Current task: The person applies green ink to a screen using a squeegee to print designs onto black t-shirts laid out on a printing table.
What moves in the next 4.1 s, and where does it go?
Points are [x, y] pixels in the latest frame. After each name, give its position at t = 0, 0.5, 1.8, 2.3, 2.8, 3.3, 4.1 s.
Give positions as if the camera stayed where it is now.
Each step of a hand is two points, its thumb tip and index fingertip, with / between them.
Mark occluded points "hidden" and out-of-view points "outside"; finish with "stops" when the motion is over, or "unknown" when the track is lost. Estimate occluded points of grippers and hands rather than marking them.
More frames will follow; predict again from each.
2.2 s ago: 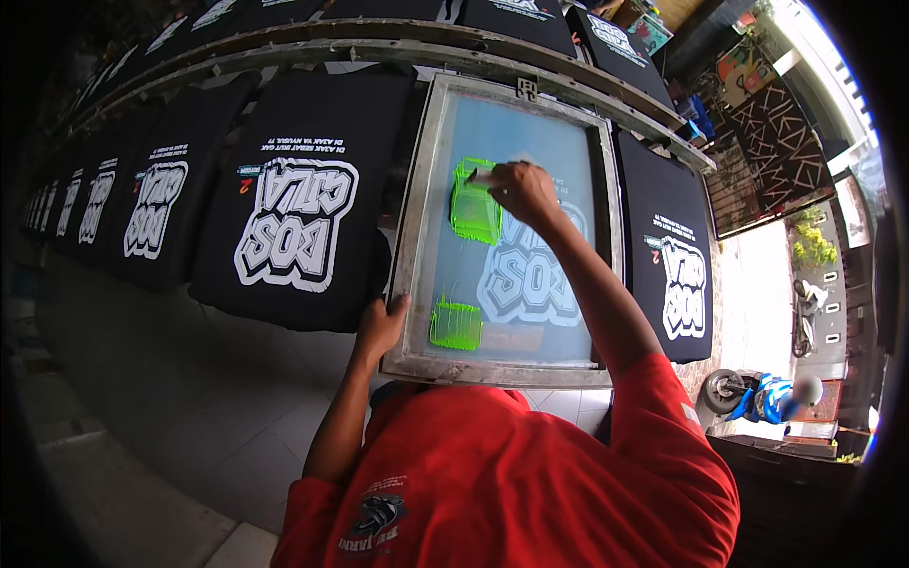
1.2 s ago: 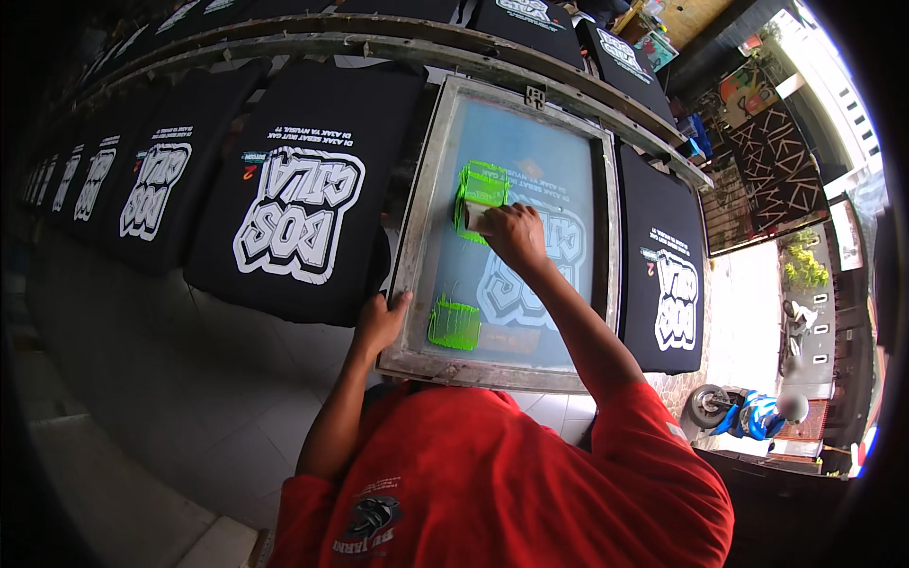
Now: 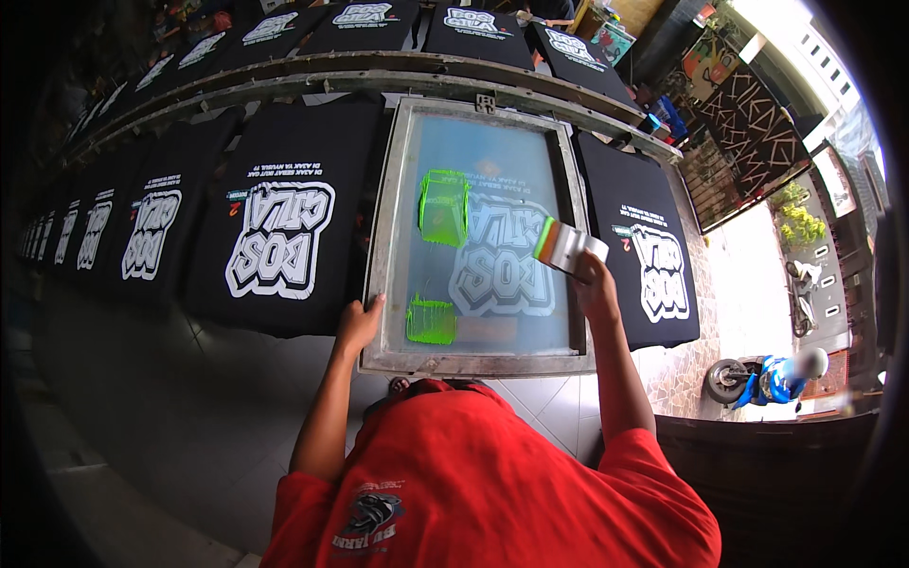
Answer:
screen printing frame with blue mesh: [483, 234] [476, 238] [265, 225] [272, 225] [285, 225] [261, 219] [258, 217]
small metal-handled squeegee: [570, 247] [604, 289] [389, 270] [391, 277] [313, 220] [250, 169] [238, 173]
left hand: [383, 294]/[368, 316] [365, 297]/[349, 320] [188, 275]/[188, 293] [198, 278]/[196, 297] [200, 282]/[198, 299] stops
right hand: [584, 259]/[576, 254] [624, 298]/[612, 291] [403, 283]/[399, 274] [404, 288]/[411, 281] [322, 218]/[324, 220] [248, 174]/[259, 161] [245, 179]/[244, 170]

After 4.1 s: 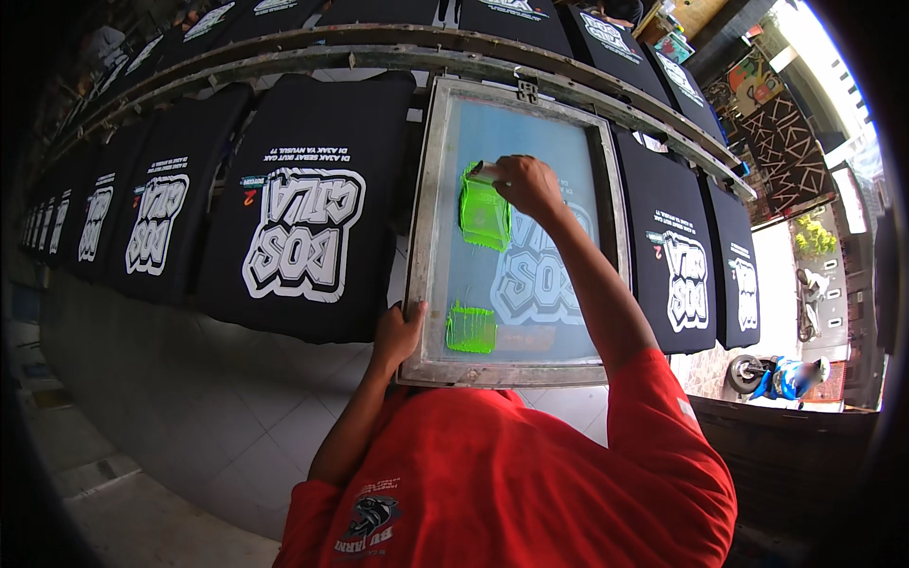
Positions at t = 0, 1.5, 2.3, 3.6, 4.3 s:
small metal-handled squeegee: [489, 173] [486, 184] [487, 203] [568, 236] [639, 298]
left hand: [426, 304]/[412, 319] [425, 303]/[411, 322] [426, 304]/[410, 318] [426, 297]/[409, 318] [400, 300]/[384, 323]
right hand: [503, 184]/[498, 172] [501, 193]/[500, 188] [496, 214]/[501, 210] [586, 237]/[575, 235] [651, 309]/[646, 302]

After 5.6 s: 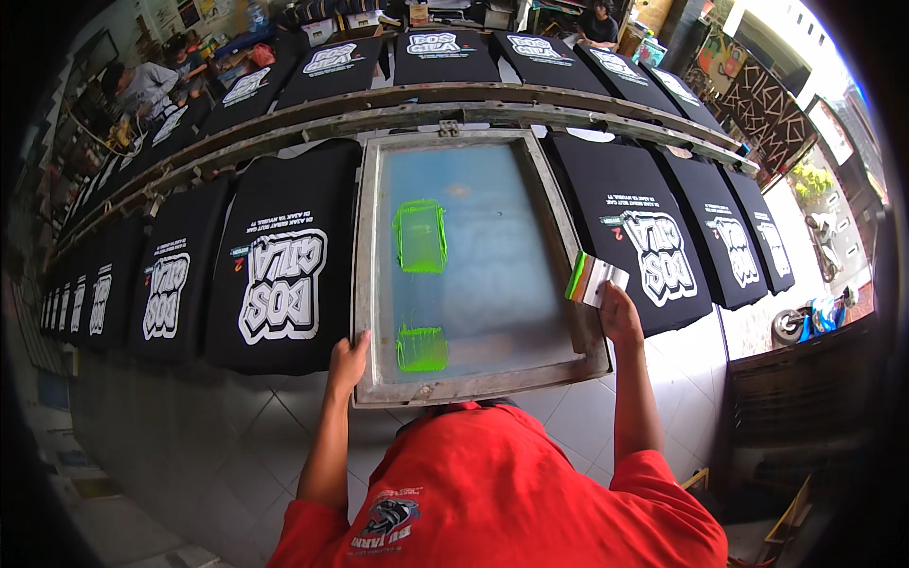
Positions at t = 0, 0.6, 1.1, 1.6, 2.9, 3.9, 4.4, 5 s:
screen printing frame with blue mesh: [469, 261] [477, 255] [472, 255] [468, 250] [464, 249] [466, 253] [474, 251] [355, 261]
small metal-handled squeegee: [596, 281] [598, 279] [532, 226] [429, 198] [428, 219] [454, 235] [608, 264] [537, 304]
left hand: [366, 331]/[362, 352] [380, 326]/[373, 347] [380, 327]/[379, 343] [391, 325]/[384, 346] [392, 328]/[387, 344] [393, 324]/[388, 338] [382, 322]/[379, 349] [259, 336]/[263, 353]
right hand: [610, 287]/[605, 287] [613, 286]/[604, 284] [545, 223]/[545, 222] [435, 204]/[437, 192] [437, 225]/[439, 217] [458, 239]/[471, 233] [614, 285]/[617, 265] [550, 311]/[540, 299]

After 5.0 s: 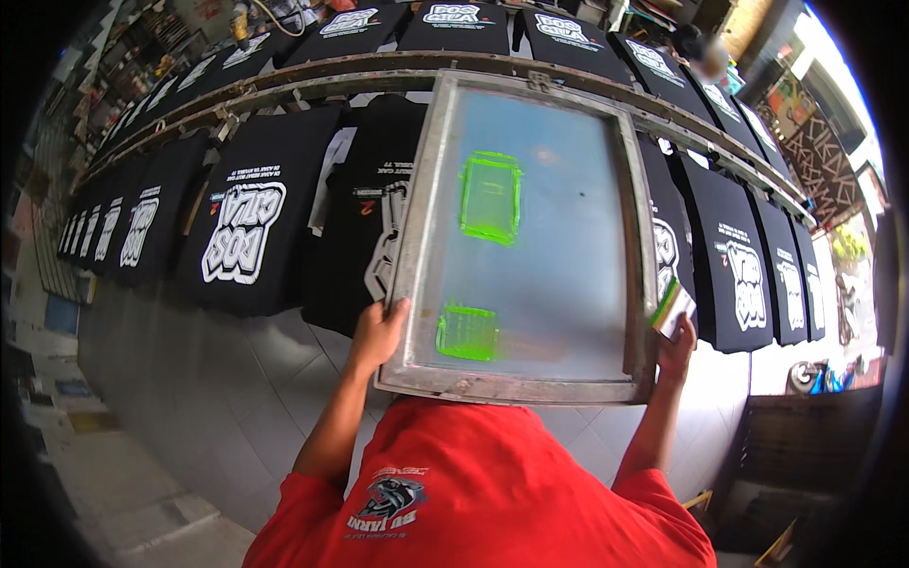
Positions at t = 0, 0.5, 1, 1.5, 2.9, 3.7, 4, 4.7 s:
screen printing frame with blue mesh: [534, 234] [414, 229] [418, 224] [424, 223] [403, 220] [409, 218] [400, 216] [402, 218]
small metal-handled squeegee: [672, 310] [571, 282] [568, 281] [565, 285] [371, 207] [384, 169] [373, 215] [382, 214]
left hand: [407, 300]/[398, 319] [298, 287]/[297, 306] [305, 277]/[302, 298] [317, 280]/[313, 298] [321, 287]/[324, 298] stops
right hand: [684, 318]/[673, 305] [585, 292]/[577, 283] [584, 290]/[578, 283] [579, 296]/[574, 291] [379, 213]/[382, 206] [390, 179]/[397, 169] [381, 220]/[385, 212] [392, 223]/[397, 208]

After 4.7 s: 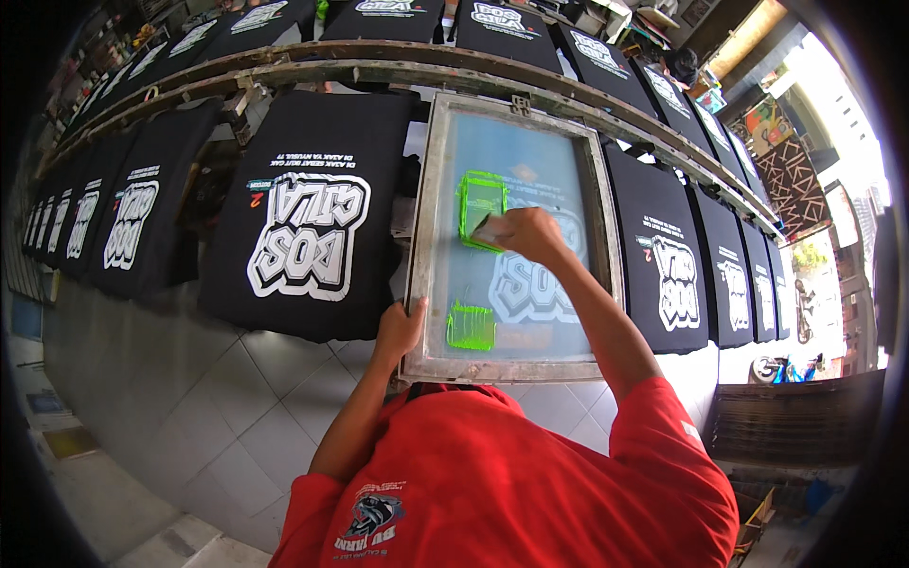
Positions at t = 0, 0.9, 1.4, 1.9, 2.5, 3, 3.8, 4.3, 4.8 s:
screen printing frame with blue mesh: [513, 236] [515, 237] [319, 228] [278, 233] [295, 226] [304, 220] [309, 222] [306, 216] [319, 222]
small metal-handled squeegee: [493, 230] [629, 299] [444, 310] [378, 293] [404, 283] [414, 271] [413, 277] [414, 275] [380, 232]
left hand: [426, 300]/[415, 313] [407, 299]/[393, 320] [196, 287]/[203, 295] [180, 287]/[186, 296] [193, 278]/[195, 292] [201, 267]/[206, 278] [203, 270]/[202, 288] [211, 272]/[207, 292] [219, 271]/[221, 288]
right hand: [507, 241]/[509, 226] [637, 314]/[637, 299] [468, 321]/[456, 314] [392, 299]/[390, 291] [418, 289]/[413, 283] [428, 277]/[423, 271] [428, 281]/[425, 279] [429, 278]/[427, 276] [388, 234]/[395, 227]

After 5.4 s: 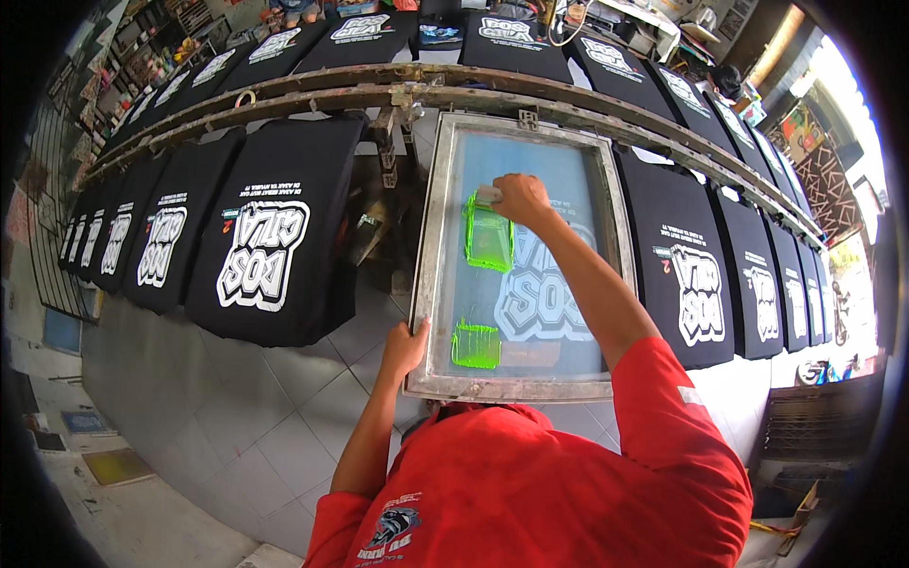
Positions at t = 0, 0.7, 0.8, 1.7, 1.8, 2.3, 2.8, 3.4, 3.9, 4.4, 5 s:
screen printing frame with blue mesh: [520, 256] [523, 254] [522, 253] [521, 252] [522, 252] [520, 250] [525, 256] [532, 259] [524, 262] [375, 256] [259, 256]
small metal-handled squeegee: [491, 197] [487, 214] [488, 240] [494, 202] [493, 194] [505, 241] [641, 276] [644, 292] [639, 298] [527, 310] [330, 290]
left hand: [430, 319]/[416, 334] [429, 321]/[422, 331] [428, 321]/[421, 329] [430, 320]/[420, 330] [429, 321]/[418, 333] [429, 316]/[417, 325] [434, 311]/[401, 302] [409, 285]/[390, 274] [410, 320]/[395, 332] [253, 332]/[257, 335] [175, 320]/[180, 328]
right hand: [496, 205]/[499, 192] [499, 223]/[499, 211] [498, 250]/[496, 238] [505, 215]/[505, 204] [504, 205]/[503, 194] [517, 251]/[523, 236] [655, 280]/[645, 273] [659, 300]/[652, 290] [652, 309]/[647, 300] [545, 324]/[541, 311] [342, 290]/[342, 284]

